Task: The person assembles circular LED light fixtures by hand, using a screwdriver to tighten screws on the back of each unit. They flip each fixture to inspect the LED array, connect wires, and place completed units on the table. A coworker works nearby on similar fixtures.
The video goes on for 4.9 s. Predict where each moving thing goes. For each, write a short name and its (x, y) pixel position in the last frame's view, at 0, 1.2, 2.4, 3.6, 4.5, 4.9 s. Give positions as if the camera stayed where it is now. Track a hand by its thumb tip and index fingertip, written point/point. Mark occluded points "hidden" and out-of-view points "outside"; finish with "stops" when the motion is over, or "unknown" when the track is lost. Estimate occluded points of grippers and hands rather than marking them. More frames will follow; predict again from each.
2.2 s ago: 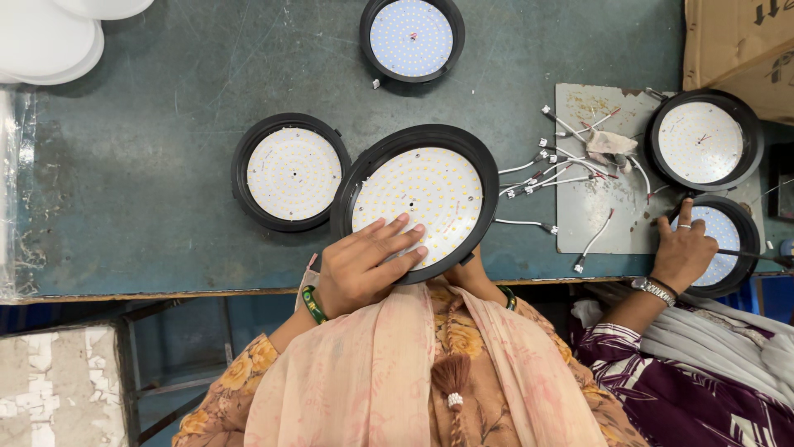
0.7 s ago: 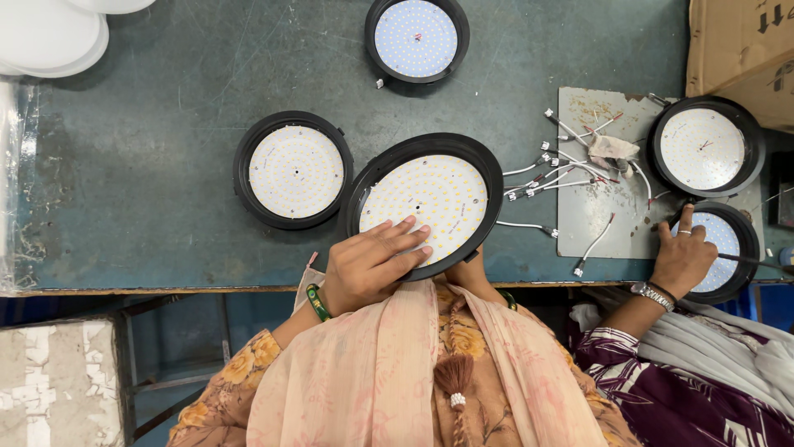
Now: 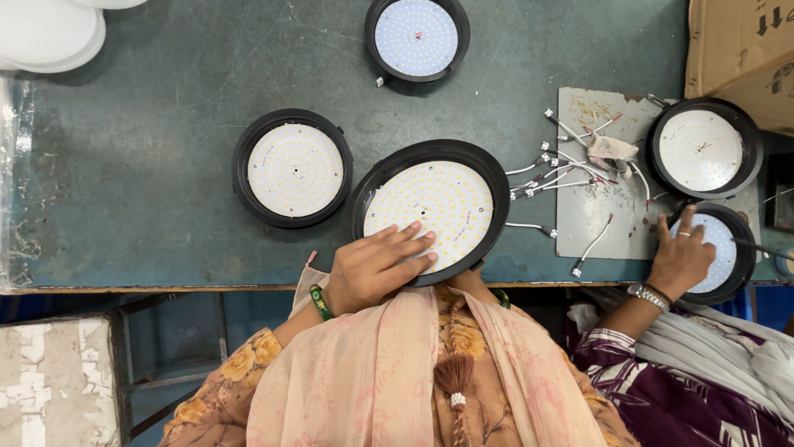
black round LED fixture: (429, 212) (392, 182) (409, 184) stops
short white wire with connector: hidden (418, 216) (452, 238) (480, 219) (451, 236) (441, 236)
left hand: (417, 272)/(433, 255) (382, 218)/(372, 203) (432, 230)/(435, 224) (374, 223)/(397, 199) (434, 231)/(432, 227) (428, 238)/(427, 234)
right hand: (673, 227)/(676, 211) (419, 222)/(414, 212) (447, 234)/(452, 230) (474, 223)/(471, 215) (449, 235)/(453, 228) (441, 241)/(444, 232)

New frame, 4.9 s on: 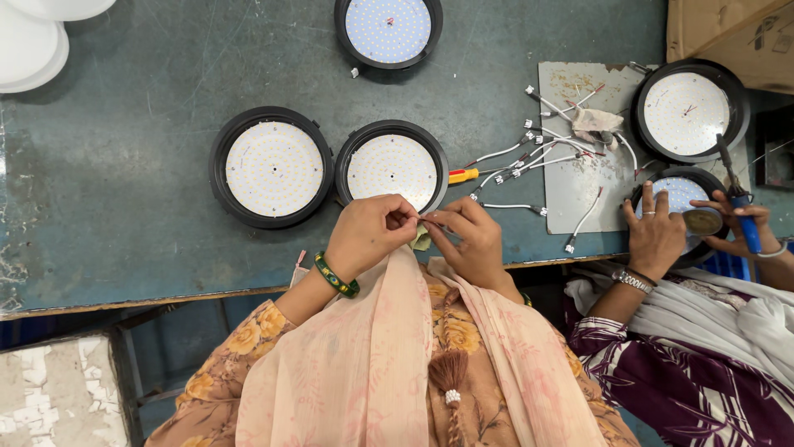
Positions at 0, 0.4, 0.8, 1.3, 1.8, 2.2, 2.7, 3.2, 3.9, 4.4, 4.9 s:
black round LED fixture: (392, 173) (392, 173) (392, 173) (392, 173) (392, 173) (392, 173) (392, 173) (389, 175) (362, 172) (379, 188) (385, 190)
short white wire with connector: (427, 220) (425, 219) (423, 216) (408, 214) (411, 227) (409, 232) (434, 219) (447, 220) (418, 199) (438, 215) (435, 218)
left hand: (414, 223)/(413, 219) (413, 221)/(411, 218) (394, 213)/(394, 212) (416, 216)/(416, 210) (410, 230)/(410, 229) (408, 234)/(404, 237) (387, 211)/(390, 215) (372, 226)/(389, 194) (351, 202)/(344, 187) (369, 226)/(362, 208) (376, 230)/(370, 216)
right hand: (428, 224)/(429, 214) (426, 223)/(429, 215) (424, 221)/(423, 215) (429, 216)/(425, 214) (427, 233)/(425, 227) (420, 239)/(420, 235) (439, 225)/(432, 220) (448, 190)/(442, 191) (414, 201)/(410, 199) (417, 203)/(423, 200) (416, 205)/(423, 202)

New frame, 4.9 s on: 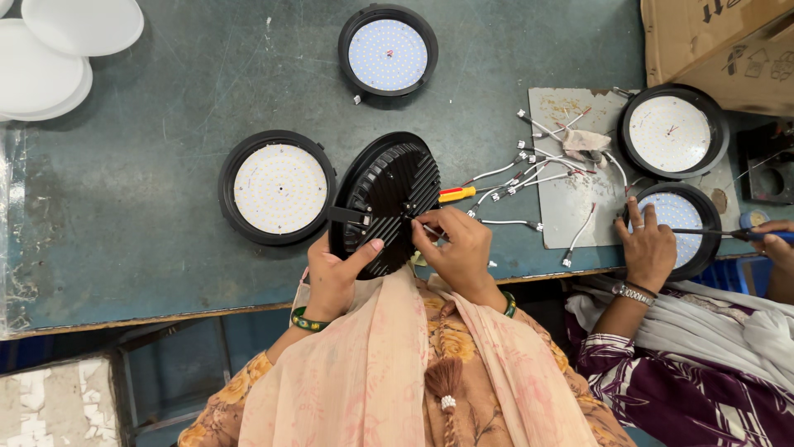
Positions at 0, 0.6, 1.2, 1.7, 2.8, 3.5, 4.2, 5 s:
black round LED fixture: (386, 205) (394, 203) (402, 207) (420, 218) (415, 217) (414, 221) (417, 198) (417, 213)
short white wire with connector: (434, 232) (434, 237) (430, 237) hidden hidden (432, 212) (448, 171) (469, 275)
left hand: (377, 245)/(371, 231) (388, 255)/(385, 246) (392, 262)/(385, 247) (403, 277)/(426, 249) (408, 274)/(431, 252) (406, 273)/(428, 250) (416, 247)/(424, 209) (394, 270)/(414, 239)
right hand: (415, 220)/(422, 217) (418, 225)/(429, 227) (420, 225)/(428, 231) (599, 219)/(613, 208) (531, 185)/(522, 171) (600, 110)/(599, 113) (465, 193)/(454, 190) (465, 219)/(467, 218)

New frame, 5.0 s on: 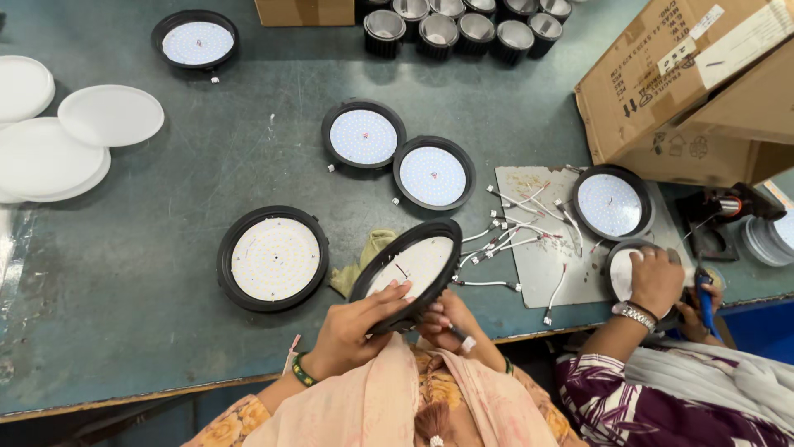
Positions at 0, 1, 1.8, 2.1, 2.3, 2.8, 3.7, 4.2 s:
black round LED fixture: (407, 273) (411, 260) (613, 183) (617, 191) (617, 191) (614, 197) stops
black round LED fixture: (273, 258) (273, 258) (273, 258) (273, 258) (273, 258) (280, 246) (244, 220) (321, 238)
yellow and red screwdriver: (436, 253) (436, 253) (436, 253) (436, 253) (436, 253) (436, 253) (433, 243) (427, 287)
short white wire with connector: (459, 335) (446, 311) hidden hidden hidden hidden hidden hidden
left hand: (387, 331)/(405, 298) (368, 302)/(391, 273) (333, 286)/(337, 259) (334, 279)/(337, 256) (335, 280)/(335, 259) (307, 301)/(297, 272) (167, 250)/(198, 228) (299, 263)/(296, 239)
right hand: (452, 281)/(453, 279) (446, 290)/(439, 286) (603, 197)/(601, 196) (610, 205)/(600, 211) (598, 190)/(586, 201) (489, 233)/(487, 232) (438, 250)/(435, 237) (424, 295)/(422, 283)

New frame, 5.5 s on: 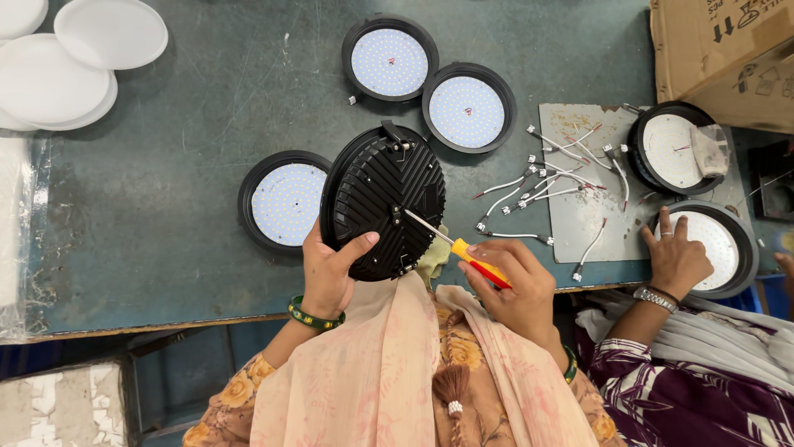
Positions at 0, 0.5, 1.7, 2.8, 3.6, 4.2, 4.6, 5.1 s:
black round LED fixture: (383, 202) (381, 202) (391, 206) (412, 225) (419, 238) (390, 222) (348, 219) (337, 239)
yellow and red screwdriver: (464, 251) (461, 254) (448, 255) (468, 290) hidden hidden (428, 191) (458, 199)
left hand: (373, 238)/(361, 206) (375, 247)/(364, 215) (378, 268)/(374, 247) (379, 283)/(397, 250) (389, 276)/(393, 254) (383, 255)/(379, 230) (348, 246)/(338, 218) (332, 267)/(319, 240)
right hand: (464, 263)/(477, 254) (460, 266)/(475, 258) (451, 265)/(466, 256) (462, 261)/(450, 269) (427, 273)/(421, 253) (433, 269)/(422, 235) (424, 191)/(430, 173) (410, 254)/(408, 248)

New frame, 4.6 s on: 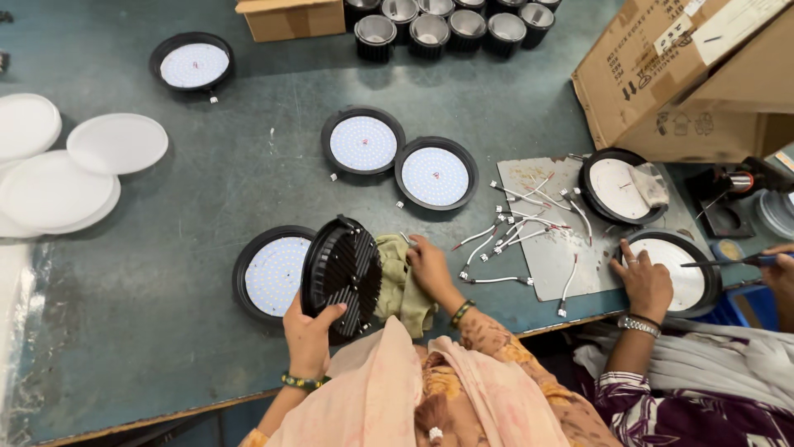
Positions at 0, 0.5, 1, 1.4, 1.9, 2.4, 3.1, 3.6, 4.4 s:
black round LED fixture: (341, 279) (329, 302) (328, 302) (321, 282) (368, 251) (380, 260) (382, 263) (385, 263) (425, 276)
yellow and red screwdriver: (411, 245) (436, 246) (436, 246) (436, 246) (436, 246) (436, 246) (436, 246) (436, 246) hidden
short white wire with connector: (478, 236) (478, 236) (478, 236) (485, 230) (437, 250) (419, 274) (420, 278) (424, 282) hidden
left hand: (343, 307)/(331, 281) (329, 330)/(315, 305) (323, 329)/(309, 304) (321, 311)/(304, 285) (359, 291)/(347, 261) (375, 306)/(362, 271) (375, 307)/(365, 276) (378, 314)/(371, 288) (406, 329)/(428, 312)
right hand: (409, 249)/(412, 232) (403, 310)/(401, 304) (478, 257)/(478, 250) (457, 241)/(457, 237) (430, 256)/(429, 255) (414, 281)/(415, 281) (416, 285)/(420, 282) (417, 283)/(426, 285) (614, 255)/(603, 249)

